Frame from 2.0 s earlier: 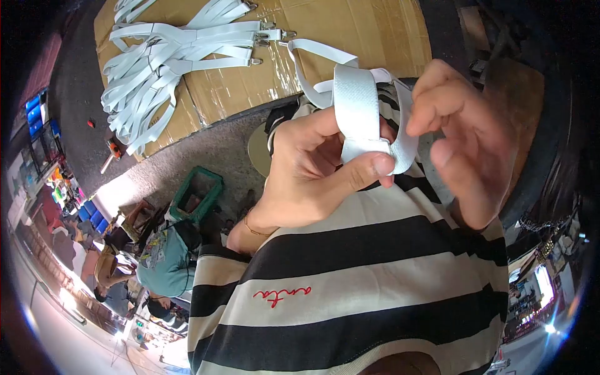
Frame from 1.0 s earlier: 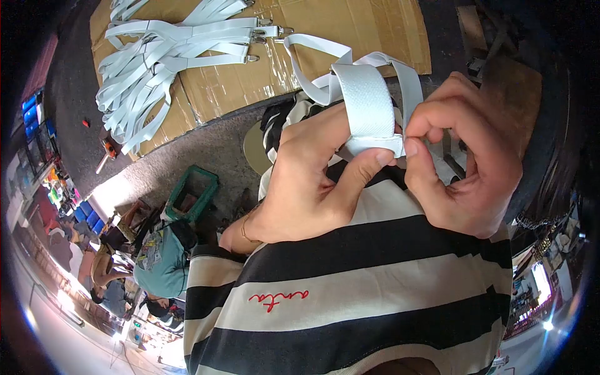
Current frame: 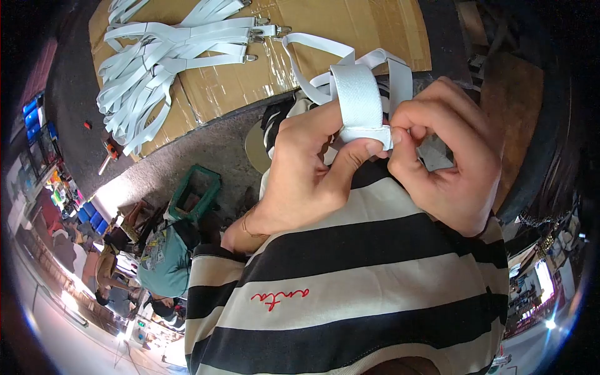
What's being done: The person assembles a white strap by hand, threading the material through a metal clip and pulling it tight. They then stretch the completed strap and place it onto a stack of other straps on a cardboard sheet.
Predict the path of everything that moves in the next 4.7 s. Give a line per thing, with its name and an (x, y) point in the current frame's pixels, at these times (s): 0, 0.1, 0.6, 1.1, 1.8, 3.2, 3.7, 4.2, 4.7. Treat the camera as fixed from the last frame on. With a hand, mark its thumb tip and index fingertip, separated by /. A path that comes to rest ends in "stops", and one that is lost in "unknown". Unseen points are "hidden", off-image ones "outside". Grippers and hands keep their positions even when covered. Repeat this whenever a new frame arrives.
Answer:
white Y-shaped suspender strap with metal clips: (361, 105) (361, 103) (363, 104) (362, 103) (364, 101) (363, 116) (368, 124) (354, 125) (369, 121)
right hand: (409, 130)/(408, 123) (408, 130)/(407, 123) (407, 139)/(403, 129) (406, 135)/(403, 128) (402, 132)/(403, 120) (414, 148)/(412, 141) (395, 149)/(409, 147) (483, 150)/(483, 152) (406, 152)/(429, 109)

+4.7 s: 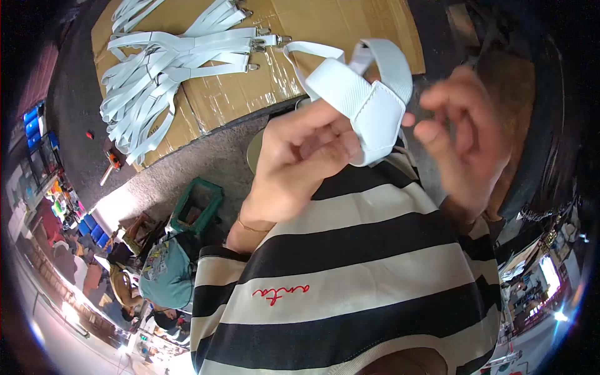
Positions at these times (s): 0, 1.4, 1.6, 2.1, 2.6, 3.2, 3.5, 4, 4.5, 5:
white Y-shaped suspender strap with metal clips: (373, 108) (378, 106) (391, 95) (398, 44) (395, 51) (391, 38) (301, 22) (214, 37) outside outside
left hand: (357, 145)/(375, 99) (310, 5)/(291, 7) (359, 66)/(332, 35) (376, 79)/(348, 24) (357, 113)/(309, 92) (391, 125)/(378, 60) (318, 77)/(355, 50) (198, 57)/(230, 1) (165, 5)/outside outside
right hand: (407, 136)/(425, 96) (410, 131)/(414, 130) (418, 122)/(416, 114) (436, 44)/(406, 67) (426, 74)/(399, 74) (378, 107)/(373, 88) (431, 91)/(386, 49) (380, 17)/outside (333, 35)/(329, 29) outside

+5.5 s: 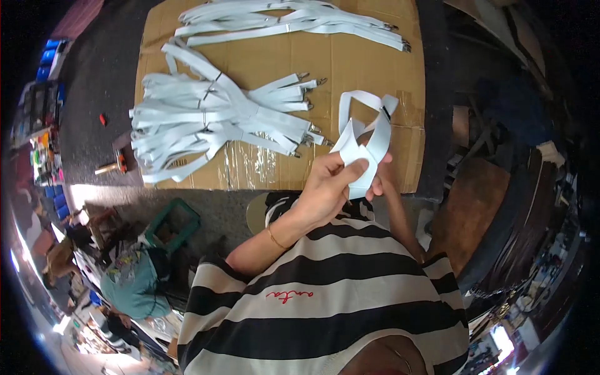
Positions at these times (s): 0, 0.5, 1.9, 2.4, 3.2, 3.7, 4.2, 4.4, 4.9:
white Y-shaped suspender strap with metal clips: (361, 155) (403, 163) (329, 363) (361, 317) (351, 277) (366, 285) (365, 302) (372, 302) (390, 309)
left hand: (364, 161)/(382, 161) (416, 214)/(408, 211) (352, 343)/(345, 342) (367, 326)/(361, 327) (380, 311)/(384, 307) (395, 311)/(391, 306) (385, 335)/(386, 329) (387, 338)/(388, 332) outside
right hand: (367, 148)/(367, 143) (425, 158)/(412, 158) (348, 353)/(339, 359) (347, 314)/(349, 316) (263, 235)/(270, 237) (268, 251)/(268, 255) (271, 252)/(270, 258) (302, 246)/(296, 246) (387, 31)/(382, 32)

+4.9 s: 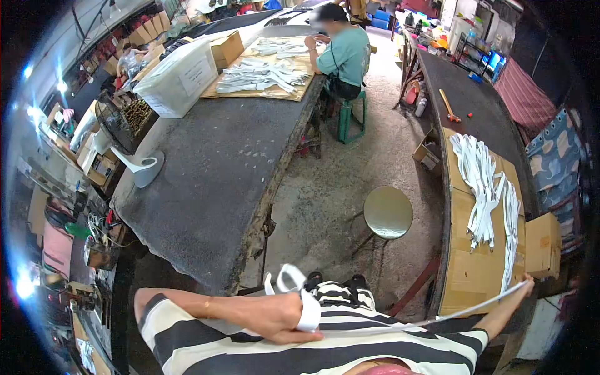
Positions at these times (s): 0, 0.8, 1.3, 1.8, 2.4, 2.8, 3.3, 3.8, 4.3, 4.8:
white Y-shaped suspender strap with metal clips: (314, 314) (433, 245) (435, 288) (422, 331) (427, 342) (400, 344) (425, 264) (376, 251) (368, 255) (367, 259)
left hand: (317, 339)/(302, 330) (431, 263)/(428, 263) (435, 290)/(424, 287) (446, 299)/(450, 292) (469, 308)/(474, 304) (464, 311)/(467, 306) (417, 247)/(404, 259) (378, 263)/(366, 264) (346, 271)/(331, 274) (335, 272)/(322, 276)
right hand: (521, 270)/(519, 269) (487, 219)/(484, 214) (506, 278)/(505, 273) (508, 362)/(508, 361) outside outside (458, 265)/(451, 266) (383, 244)/(367, 255) (412, 221)/(410, 222) (450, 218)/(445, 215)

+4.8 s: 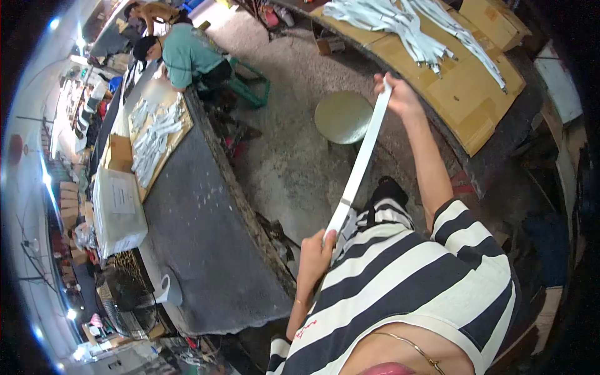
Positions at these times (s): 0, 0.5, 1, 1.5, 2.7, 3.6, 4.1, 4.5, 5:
white Y-shaped suspender strap with metal clips: (352, 187) (380, 194) (469, 283) (445, 183) (435, 159) (388, 149) (350, 184) (356, 166) (351, 175)
left hand: (334, 231)/(330, 241) (348, 250)/(331, 259) (361, 323)/(332, 325) (428, 185)/(405, 190) (404, 203)/(372, 219) (377, 171)/(362, 187) (367, 171)/(366, 172) (358, 179)/(365, 179) (345, 236)/(350, 249)
right hand: (387, 73)/(380, 76) (435, 66)/(437, 65) (550, 96)/(552, 97) (530, 87)/(532, 87) (502, 55)/(499, 50) (430, 53)/(426, 56) (367, 154)/(363, 176) (349, 139)/(346, 144) (347, 93)/(347, 95)

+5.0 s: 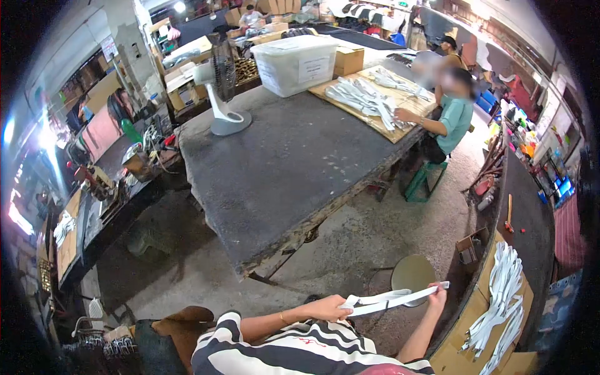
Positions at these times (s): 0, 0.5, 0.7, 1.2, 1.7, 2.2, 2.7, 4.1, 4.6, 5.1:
white Y-shaped suspender strap with metal clips: (384, 302) (339, 303) (321, 314) (353, 302) (419, 314) (463, 349) (503, 351) hidden (520, 356) (528, 352)
left hand: (353, 312)/(340, 318) (303, 312)/(294, 311) (258, 323)/(252, 318) (307, 308)/(295, 314) (415, 316)/(415, 320) (472, 318)/(473, 335) (515, 322)/(510, 335) (500, 345)/(488, 366) (533, 326)/(530, 334) (550, 301)/(550, 302)
right hand: (441, 282)/(439, 282) (442, 256)/(439, 256) (432, 246)/(430, 248) (436, 261)/(433, 262) (427, 320)/(420, 317) (462, 365)/(459, 362) (501, 367)/(503, 357) unknown

